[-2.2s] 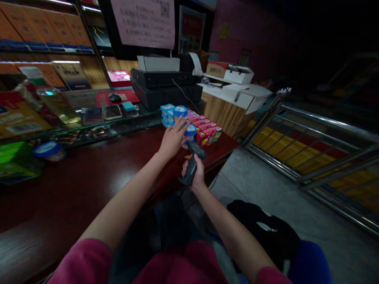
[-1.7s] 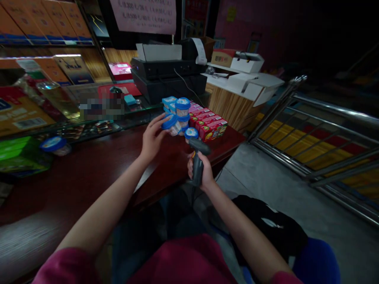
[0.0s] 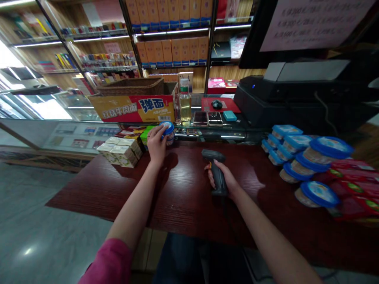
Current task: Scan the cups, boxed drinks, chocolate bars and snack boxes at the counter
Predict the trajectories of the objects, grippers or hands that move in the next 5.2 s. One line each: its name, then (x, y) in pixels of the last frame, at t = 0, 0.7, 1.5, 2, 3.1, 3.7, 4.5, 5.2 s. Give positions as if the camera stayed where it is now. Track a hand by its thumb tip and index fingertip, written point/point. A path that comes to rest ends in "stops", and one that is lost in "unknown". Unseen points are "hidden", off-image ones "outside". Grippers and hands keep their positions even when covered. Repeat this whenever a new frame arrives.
dark gray barcode scanner: (216, 170) (216, 170) (349, 249) (353, 251) (216, 169) (217, 169) (218, 167) (234, 170)
round cup with blue lid: (316, 196) (316, 196) (316, 196) (296, 190) (192, 151) (192, 151) (166, 117) (165, 119)
left hand: (166, 135)/(169, 126) (169, 133)/(169, 124) (311, 201)/(324, 185) (295, 192)/(300, 182) (190, 155)/(192, 144) (189, 153)/(193, 145) (164, 122)/(167, 113) (209, 146)/(209, 133)
right hand: (212, 160)/(207, 168) (212, 159)/(206, 167) (360, 236)/(331, 229) (361, 237)/(333, 232) (212, 157)/(208, 166) (214, 158)/(209, 166) (216, 157)/(211, 164) (236, 160)/(229, 164)

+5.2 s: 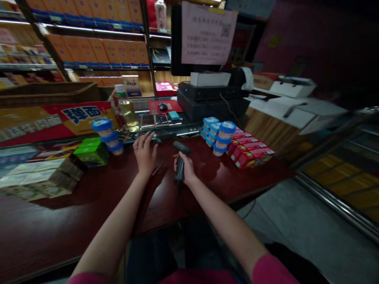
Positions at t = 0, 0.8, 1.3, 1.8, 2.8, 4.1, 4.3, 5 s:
dark gray barcode scanner: (181, 159) (234, 170) (187, 167) (164, 164) (164, 166) (234, 173) (233, 173) (171, 165)
round cup with blue lid: (227, 130) (228, 128) (161, 145) (141, 154) (113, 156) stops
round cup with blue lid: (223, 142) (223, 142) (223, 142) (223, 142) (223, 142) (224, 140) (221, 140) (144, 154)
left hand: (156, 144)/(153, 134) (229, 133)/(229, 122) (161, 146)/(157, 139) (141, 156)/(136, 150) (111, 164)/(115, 155) (226, 145)/(224, 134) (219, 142)/(218, 133) (143, 157)/(138, 149)
right hand: (180, 151)/(177, 156) (234, 162)/(228, 164) (183, 160)/(180, 166) (157, 158)/(159, 166) (156, 160)/(159, 167) (238, 165)/(228, 167) (237, 165)/(228, 168) (165, 158)/(163, 166)

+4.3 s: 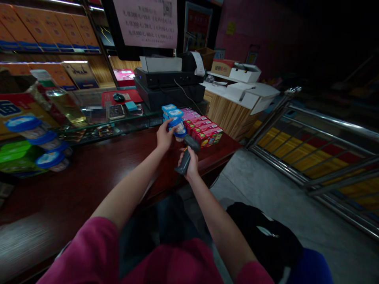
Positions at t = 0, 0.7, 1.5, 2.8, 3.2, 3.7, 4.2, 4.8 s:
dark gray barcode scanner: (187, 154) (126, 158) (124, 159) (153, 152) (184, 153) (183, 153) (124, 159) (112, 160)
round cup with blue lid: (177, 126) (96, 152) (60, 148) (39, 153) stops
round cup with blue lid: (180, 136) (180, 136) (180, 136) (180, 136) (180, 133) (172, 136) (93, 151) (91, 151)
left hand: (175, 128)/(173, 119) (94, 155)/(87, 148) (63, 156)/(47, 149) (120, 159)/(115, 144) (178, 140)/(175, 128) (173, 139)/(170, 131) (91, 150)/(86, 150) (90, 150)/(86, 150)
right hand: (188, 146)/(183, 150) (118, 152)/(118, 161) (115, 153)/(115, 162) (149, 144)/(147, 151) (185, 143)/(180, 148) (184, 144)/(178, 149) (118, 152)/(116, 160) (103, 155)/(106, 163)

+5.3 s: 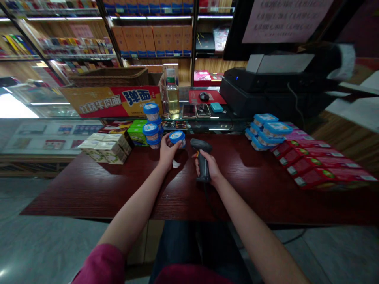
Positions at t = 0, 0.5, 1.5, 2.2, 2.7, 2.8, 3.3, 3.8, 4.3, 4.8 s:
dark gray barcode scanner: (203, 159) (202, 159) (224, 155) (276, 169) (273, 170) (266, 171) (212, 150) (213, 151) (211, 156) (209, 158)
round cup with blue lid: (177, 140) (141, 116) (147, 121) stops
light blue rectangular snack tub: (277, 129) (277, 129) (277, 129) (278, 129) (240, 136) (220, 142) (189, 148) (181, 142) (183, 143) (164, 154)
left hand: (180, 141)/(171, 134) (148, 118)/(135, 111) (177, 142)/(165, 131) (277, 137)/(285, 128) (241, 139)/(241, 132) (222, 145)/(221, 140) (190, 159)/(189, 144) (182, 145)/(177, 140) (179, 142)/(180, 140) (166, 161)/(159, 155)
right hand: (199, 150)/(195, 156) (199, 150)/(194, 156) (225, 147)/(217, 153) (282, 158)/(268, 163) (277, 159)/(265, 163) (265, 159)/(256, 163) (209, 142)/(204, 148) (209, 141)/(204, 150) (206, 147)/(201, 156) (205, 150)/(201, 157)

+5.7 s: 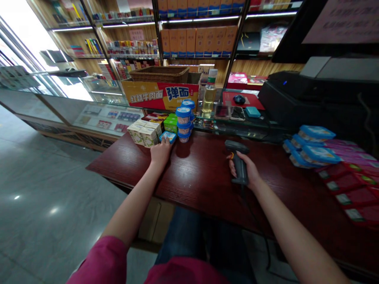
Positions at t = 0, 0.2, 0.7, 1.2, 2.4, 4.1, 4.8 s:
dark gray barcode scanner: (239, 160) (240, 159) (276, 168) (325, 189) (239, 154) (205, 157) (201, 158)
light blue rectangular snack tub: (319, 155) (319, 155) (319, 155) (319, 154) (214, 145) (165, 133) (168, 131)
left hand: (171, 144)/(168, 138) (172, 143)/(168, 137) (208, 161)/(212, 152) (309, 163)/(321, 148) (221, 157)/(217, 140) (168, 139)/(164, 133) (174, 143)/(165, 131)
right hand: (235, 152)/(230, 157) (236, 152)/(230, 157) (278, 159)/(267, 164) (339, 179)/(317, 180) (237, 144)/(232, 151) (203, 147)/(197, 154) (199, 148)/(193, 155)

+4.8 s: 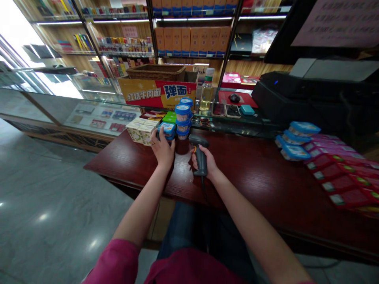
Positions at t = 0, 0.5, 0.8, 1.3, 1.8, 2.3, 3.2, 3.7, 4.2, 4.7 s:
dark gray barcode scanner: (200, 154) (216, 153) (267, 157) (307, 166) (304, 167) (240, 154) (228, 151) (229, 151) (227, 156) (228, 155)
light blue rectangular snack tub: (294, 153) (294, 153) (294, 153) (293, 151) (275, 144) (210, 134) (205, 134) (202, 135) (168, 123) (168, 122)
left hand: (174, 140)/(165, 128) (172, 143)/(168, 130) (187, 145)/(186, 134) (283, 160)/(291, 146) (270, 147)/(269, 140) (204, 135)/(205, 130) (199, 128)/(203, 131) (203, 136)/(201, 131) (172, 127)/(165, 122) (172, 126)/(167, 119)
right hand: (198, 144)/(193, 151) (215, 144)/(209, 150) (269, 148)/(260, 153) (318, 157)/(302, 160) (311, 155)/(295, 158) (240, 144)/(233, 151) (226, 143)/(220, 150) (228, 143)/(221, 150) (224, 147)/(218, 154) (226, 147)/(219, 153)

